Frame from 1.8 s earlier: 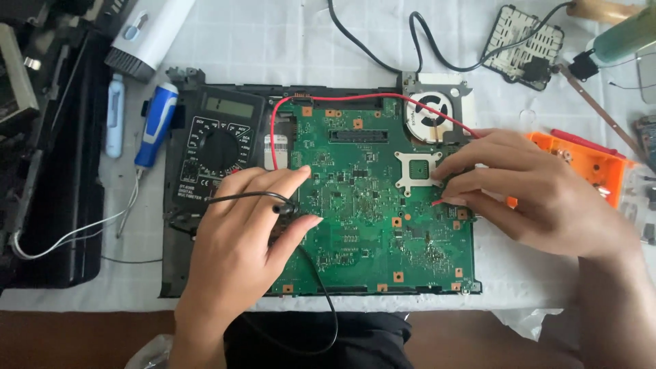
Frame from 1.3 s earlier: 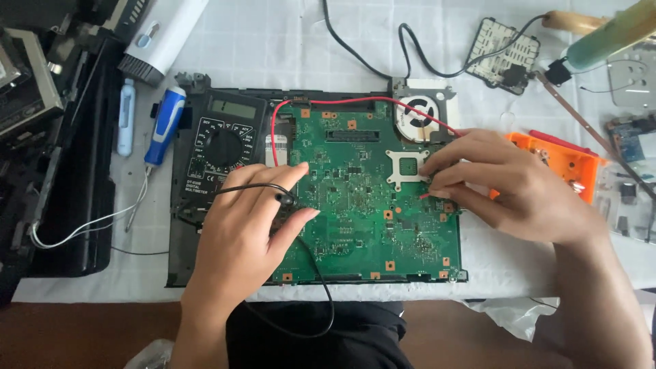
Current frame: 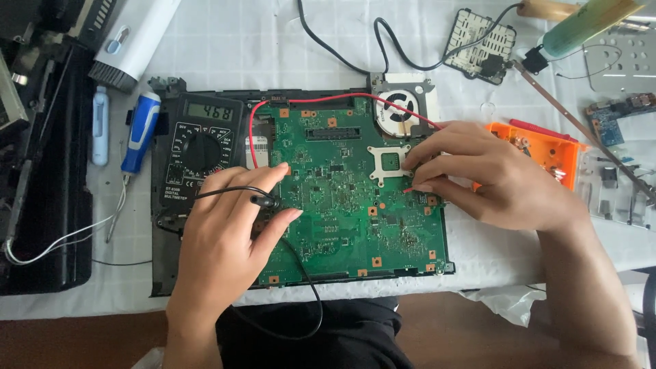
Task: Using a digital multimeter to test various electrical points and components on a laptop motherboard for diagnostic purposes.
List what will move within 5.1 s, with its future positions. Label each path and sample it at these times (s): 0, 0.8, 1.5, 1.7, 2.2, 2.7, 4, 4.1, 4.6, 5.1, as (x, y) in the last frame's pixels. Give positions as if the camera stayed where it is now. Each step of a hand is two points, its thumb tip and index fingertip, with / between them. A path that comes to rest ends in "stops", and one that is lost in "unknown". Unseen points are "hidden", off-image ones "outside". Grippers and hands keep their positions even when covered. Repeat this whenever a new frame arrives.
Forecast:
red multimeter probe: (408, 190) (409, 191) (408, 190) (409, 190) (387, 189) (338, 208) (338, 218) stops
left hand: (295, 209)/(282, 170) (295, 209)/(282, 172) (296, 209)/(283, 172) (295, 209)/(281, 171) (295, 210)/(271, 159) (297, 210)/(275, 161) stops
right hand: (425, 184)/(416, 187) (425, 184)/(416, 187) (425, 183)/(415, 189) (424, 184)/(415, 189) (405, 186)/(396, 185) (352, 207)/(342, 205) (356, 218)/(346, 212) stops

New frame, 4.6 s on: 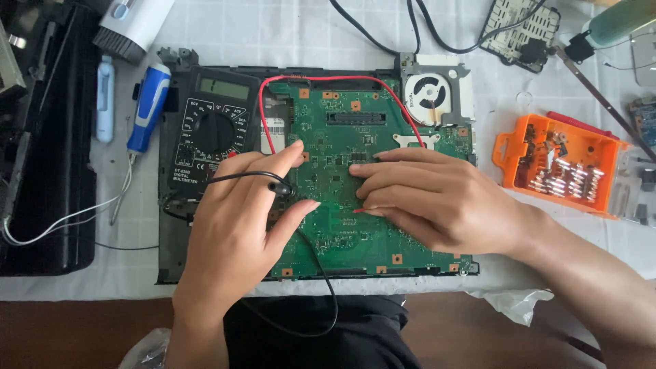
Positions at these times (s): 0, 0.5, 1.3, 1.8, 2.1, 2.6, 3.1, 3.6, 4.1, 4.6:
red multimeter probe: (360, 210) (358, 210) (359, 210) (358, 209) (357, 210) (350, 209) (349, 211) (349, 211) (349, 212) (345, 233)
right hand: (377, 213)/(367, 206) (376, 212)/(366, 207) (376, 211)/(366, 208) (375, 212)/(366, 207) (376, 212)/(366, 207) (369, 214)/(358, 206) (366, 218)/(355, 210) (368, 218)/(356, 210) (369, 218)/(355, 210) (363, 238)/(354, 230)

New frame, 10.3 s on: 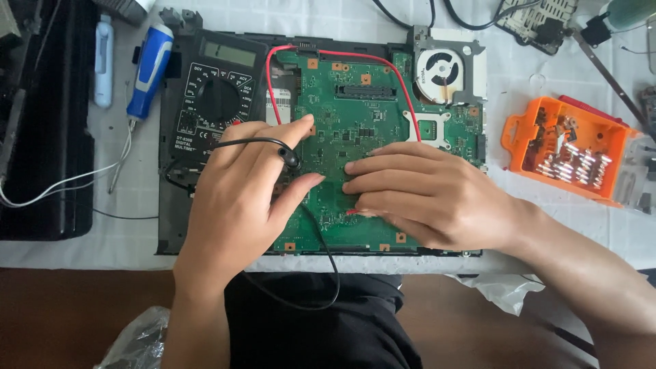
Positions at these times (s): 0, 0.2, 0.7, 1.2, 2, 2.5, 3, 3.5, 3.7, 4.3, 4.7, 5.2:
red multimeter probe: (352, 212) (352, 212) (352, 212) (353, 212) (358, 213) (361, 199) stops
right hand: (372, 217)/(357, 208) (370, 219)/(358, 208) (370, 218)/(359, 207) (373, 219)/(359, 207) (379, 214)/(364, 206) (384, 202)/(364, 193) stops

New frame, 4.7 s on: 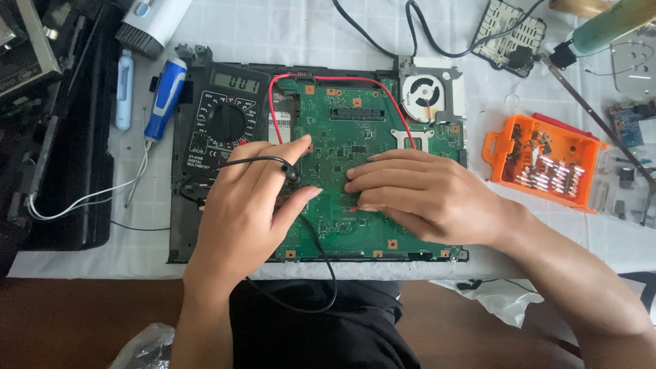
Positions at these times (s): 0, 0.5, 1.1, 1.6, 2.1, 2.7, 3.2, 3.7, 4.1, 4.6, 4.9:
right hand: (375, 210)/(359, 203) (375, 208)/(359, 203) (378, 199)/(362, 190) stops

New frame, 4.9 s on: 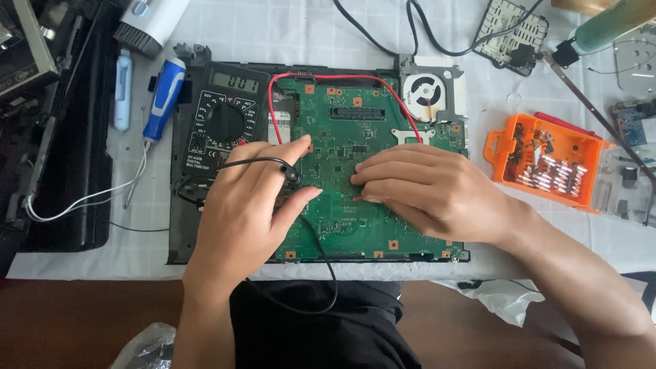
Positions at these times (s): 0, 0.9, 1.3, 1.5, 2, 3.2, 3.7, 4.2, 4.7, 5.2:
red multimeter probe: (358, 198) (358, 198) (357, 198) (358, 198) (363, 185) (372, 162) stops
right hand: (379, 199)/(363, 195) (380, 198)/(363, 194) (379, 201)/(364, 194) (380, 200)/(364, 195) (383, 187)/(371, 180) (385, 163)/(380, 160) stops

